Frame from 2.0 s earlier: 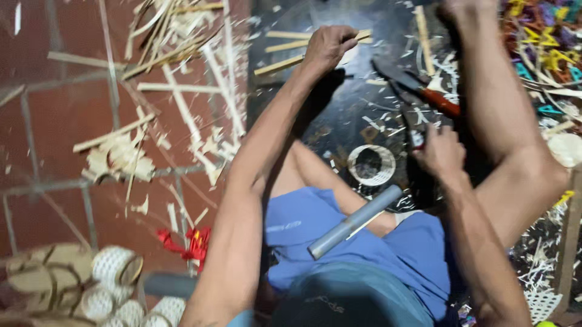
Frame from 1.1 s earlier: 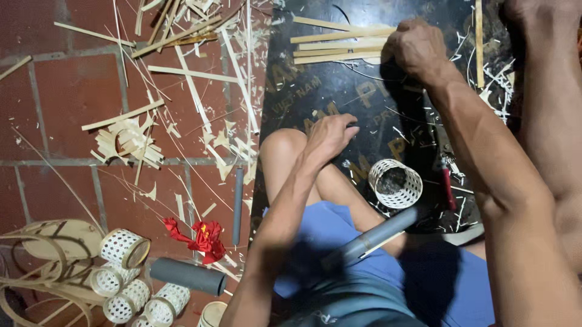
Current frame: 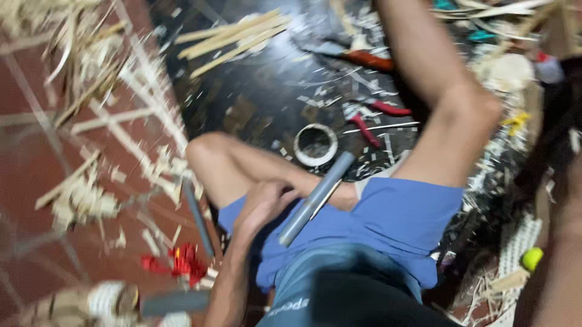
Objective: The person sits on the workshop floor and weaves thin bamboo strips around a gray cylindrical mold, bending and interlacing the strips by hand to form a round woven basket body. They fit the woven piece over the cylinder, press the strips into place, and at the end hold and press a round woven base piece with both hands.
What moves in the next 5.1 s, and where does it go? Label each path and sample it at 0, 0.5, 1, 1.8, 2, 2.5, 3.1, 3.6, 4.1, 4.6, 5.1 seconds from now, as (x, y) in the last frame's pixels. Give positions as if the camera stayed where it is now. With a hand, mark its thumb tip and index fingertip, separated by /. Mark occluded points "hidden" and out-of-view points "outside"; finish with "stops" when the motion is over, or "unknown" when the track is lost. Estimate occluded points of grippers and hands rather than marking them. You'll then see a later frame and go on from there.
gray cylindrical mold tube: (316, 199) (316, 199) (306, 202) (268, 136) (269, 134) (272, 142) (270, 143) (277, 169) (288, 190) (262, 158) (250, 145)
thin bamboo strip: (236, 52) (236, 52) (240, 48) (321, 91) (322, 98) (339, 122) (335, 138) (327, 190) (302, 188) (191, 167) (281, 146)
left hand: (295, 195)/(292, 189) (298, 167)/(293, 167) (306, 210)/(312, 190) (249, 139)/(266, 121) (250, 142)/(268, 119) (258, 147)/(272, 125) (262, 156)/(276, 137) (244, 180)/(293, 172) (256, 195)/(307, 213) (271, 178)/(256, 148) (254, 152)/(240, 128)

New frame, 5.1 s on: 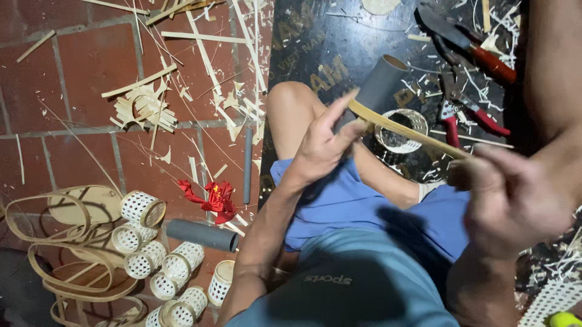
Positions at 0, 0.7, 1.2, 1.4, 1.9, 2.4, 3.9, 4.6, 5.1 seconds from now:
gray cylindrical mold tube: (355, 118) (383, 135) (376, 151) (391, 176) (361, 142) (361, 134) (330, 113) (384, 111) (376, 124)
thin bamboo strip: (405, 132) (381, 132) (392, 132) (404, 162) (372, 132) (388, 43) outside hidden hidden
thin bamboo strip: hidden hidden hidden hidden hidden outside outside (497, 105) (485, 142)
left hand: (361, 127)/(354, 97) (394, 169)/(391, 122) (383, 156)/(381, 117) (383, 170)/(412, 160) (370, 138)/(381, 126) (381, 147)/(361, 112) (315, 92)/(334, 93) (397, 128)/(390, 84) (370, 120)/(373, 101)
right hand: (474, 156)/(477, 152) (450, 79)/(436, 76) (409, 134)/(414, 140) (409, 174)/(409, 121) (386, 109)/(380, 78) outside/(423, 9) outside (452, 103)/(449, 108) (430, 126)/(427, 134)

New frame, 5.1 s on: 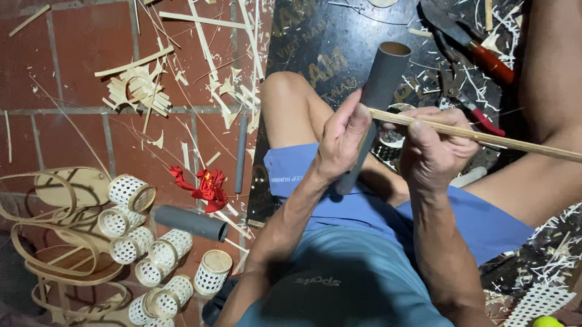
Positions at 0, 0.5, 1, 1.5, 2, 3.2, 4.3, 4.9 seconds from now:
gray cylindrical mold tube: (371, 118) (371, 136) (395, 177) (358, 103) (394, 198) (398, 183) (319, 116) (304, 123)
thin bamboo strip: (477, 137) (441, 167) (383, 117) (424, 129) (408, 196) (408, 172) (309, 50) outside
left hand: (365, 113)/(370, 95) (341, 119)/(387, 126) (370, 168)/(418, 169) (375, 113)/(367, 71) (389, 154)/(434, 173) (379, 165)/(417, 187) (338, 118)/(321, 84) (284, 101)/(309, 96)
right hand: (424, 121)/(420, 129) (488, 178)/(474, 174) (412, 158)/(353, 121) (443, 140)/(445, 131) (462, 202)/(419, 161) (428, 166)/(441, 124) (369, 95)/(361, 87) outside/(442, 11)

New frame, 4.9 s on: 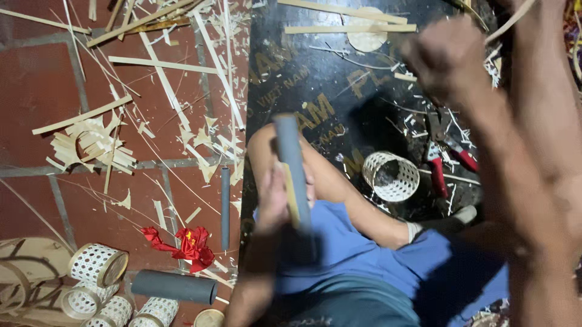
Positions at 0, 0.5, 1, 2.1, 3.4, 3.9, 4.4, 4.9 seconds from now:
gray cylindrical mold tube: (295, 182) (322, 200) (327, 179) (375, 203) (407, 270) (332, 181) (375, 220) (380, 233)
thin bamboo strip: (350, 29) (343, 33) (471, 118) (477, 216) (398, 268) (363, 174) (400, 197) (374, 203)
left hand: (272, 163)/(296, 149) (303, 176)/(328, 184) (320, 162)/(332, 155) (398, 224)/(376, 165) (383, 305)/(412, 268) (362, 184)/(346, 140) (376, 234)/(389, 193) (381, 266)/(397, 220)
right hand: (406, 48)/(427, 65) (384, 36)/(383, 32) (441, 93)/(433, 95) (422, 200)/(419, 196) (427, 210)/(405, 222) (467, 223)/(436, 193) (472, 208)/(459, 215) (432, 173)/(418, 178)

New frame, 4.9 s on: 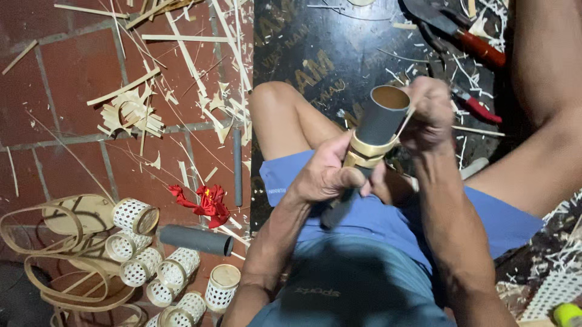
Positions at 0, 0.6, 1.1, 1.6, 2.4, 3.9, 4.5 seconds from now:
gray cylindrical mold tube: (364, 156) (274, 155) (315, 151) (315, 116) (362, 138) (327, 114) (380, 188)
thin bamboo strip: (373, 148) outside (178, 80) stops
thin bamboo strip: hidden hidden outside outside (476, 137) (373, 137) (383, 173)
left hand: (360, 180)/(386, 149) (299, 148)/(284, 133) (315, 142)/(339, 133) (336, 116)/(337, 102) (385, 158)/(383, 106) (361, 111)/(336, 63) (342, 174)/(425, 182)
right hand: (425, 101)/(415, 113) outside outside (413, 26)/(408, 25) (416, 124)/(413, 118) (435, 138)/(419, 133) (403, 117)/(389, 118)

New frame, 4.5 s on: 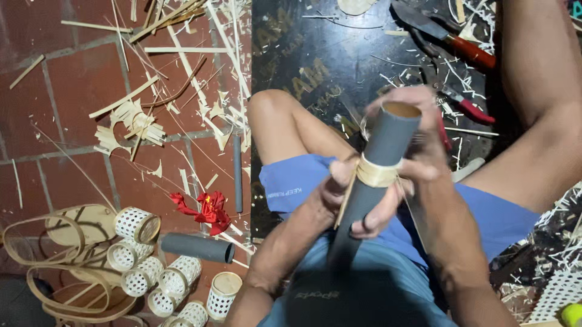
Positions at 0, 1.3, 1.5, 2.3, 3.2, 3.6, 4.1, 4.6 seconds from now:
gray cylindrical mold tube: (373, 182) (368, 167) (375, 191) (279, 143) (215, 135) (220, 134) stops
thin bamboo strip: (378, 172) (380, 156) (380, 184) (345, 107) hidden hidden hidden hidden
left hand: (337, 171)/(419, 177) (360, 178)/(388, 154) (357, 182)/(395, 197) (320, 142)/(287, 95) (235, 124)/(216, 108) (322, 128)/(321, 114) (372, 115)/(371, 109) (371, 129)/(363, 116)
right hand: (396, 117)/(383, 119) (399, 152)/(419, 118) (396, 185)/(405, 125) (366, 133)/(359, 142) (478, 47)/(476, 52) (412, 130)/(410, 128) (406, 128)/(403, 129) (468, 35)/(464, 29)

